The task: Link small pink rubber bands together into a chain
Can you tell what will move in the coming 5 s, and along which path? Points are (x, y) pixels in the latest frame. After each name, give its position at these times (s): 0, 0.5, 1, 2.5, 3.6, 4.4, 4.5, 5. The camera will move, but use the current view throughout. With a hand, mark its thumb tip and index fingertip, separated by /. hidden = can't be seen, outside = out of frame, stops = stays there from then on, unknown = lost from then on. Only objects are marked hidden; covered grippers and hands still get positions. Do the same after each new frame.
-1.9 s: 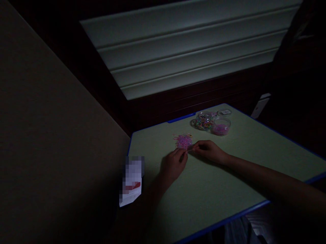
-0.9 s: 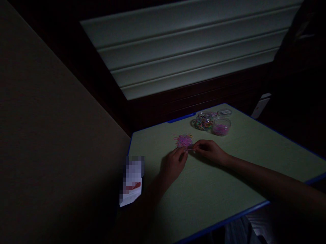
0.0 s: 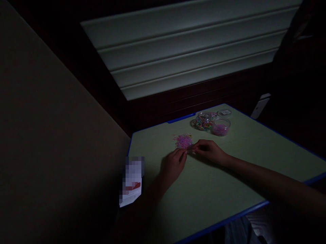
small pink rubber band: (190, 150) (191, 151) (214, 124) hidden hidden hidden hidden hidden
small pink rubber band: hidden hidden hidden (191, 144) (194, 142) (194, 143) (191, 149) (191, 151)
right hand: (195, 151)/(193, 151) (197, 150)/(194, 151) (217, 125)/(215, 124) (194, 150)/(192, 149) (198, 146)/(197, 148) (197, 146)/(195, 147) (197, 148)/(194, 149) (195, 150)/(194, 152)

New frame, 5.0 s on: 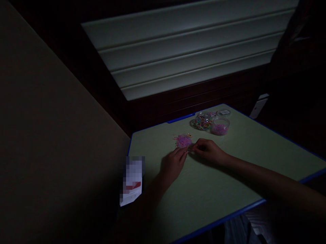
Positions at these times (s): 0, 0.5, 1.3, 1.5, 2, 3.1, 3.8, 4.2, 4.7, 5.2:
small pink rubber band: (191, 150) (190, 150) (191, 150) (191, 150) (191, 150) (190, 150) (191, 151) (200, 138) (224, 118) (223, 118)
left hand: (187, 154)/(189, 150) (186, 154)/(188, 152) (186, 154)/(188, 154) (186, 154)/(187, 153) (187, 154)/(188, 150) (186, 154)/(188, 153) (187, 154)/(189, 155) stops
right hand: (195, 150)/(193, 152) (195, 149)/(193, 150) (195, 150)/(193, 151) (195, 151)/(192, 151) (195, 150)/(192, 150) (194, 150)/(191, 149) (196, 151)/(192, 152) (203, 142)/(200, 142) (226, 120)/(225, 119) (226, 120)/(225, 119)

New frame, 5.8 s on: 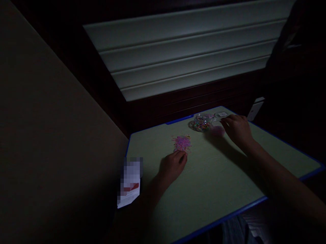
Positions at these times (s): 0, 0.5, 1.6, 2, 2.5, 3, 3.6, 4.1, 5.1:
left hand: (185, 156)/(186, 157) (185, 156)/(186, 157) (185, 156)/(187, 156) (185, 156)/(186, 157) (186, 156)/(187, 157) (183, 153)/(184, 154) (185, 154)/(188, 150) (185, 154)/(187, 153) (184, 154)/(187, 153)
right hand: (223, 123)/(222, 121) (211, 132)/(209, 131) (192, 151)/(192, 152) (191, 152)/(191, 153) (192, 152)/(190, 153) (196, 147)/(193, 147) (195, 151)/(191, 151) stops

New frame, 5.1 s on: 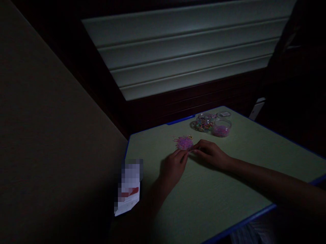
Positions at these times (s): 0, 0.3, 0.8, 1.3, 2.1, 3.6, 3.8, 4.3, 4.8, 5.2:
small pink rubber band: (191, 151) (191, 152) (192, 152) (192, 150) (192, 152) (225, 119) (226, 119) hidden hidden hidden
right hand: (197, 152)/(192, 150) (197, 153)/(192, 152) (197, 151)/(194, 153) (197, 150)/(194, 151) (197, 152)/(194, 152) (228, 121)/(226, 121) (228, 122)/(226, 120) (207, 139)/(203, 138) (197, 147)/(195, 147) (196, 147)/(194, 147)

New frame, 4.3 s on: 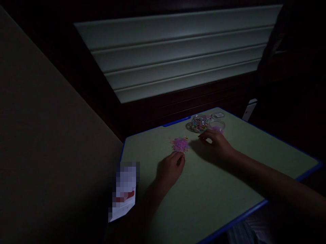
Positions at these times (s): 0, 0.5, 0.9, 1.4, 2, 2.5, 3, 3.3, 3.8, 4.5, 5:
small pink rubber band: hidden hidden (189, 144) (190, 144) (191, 150) (188, 154) stops
right hand: (202, 140)/(199, 139) (193, 148)/(191, 149) (192, 149)/(190, 149) (194, 147)/(192, 147) (196, 151)/(193, 151) (194, 156)/(190, 156) (194, 156)/(191, 156) (193, 156)/(191, 156) (194, 152)/(191, 152) (192, 156)/(191, 159) (193, 155)/(191, 157)

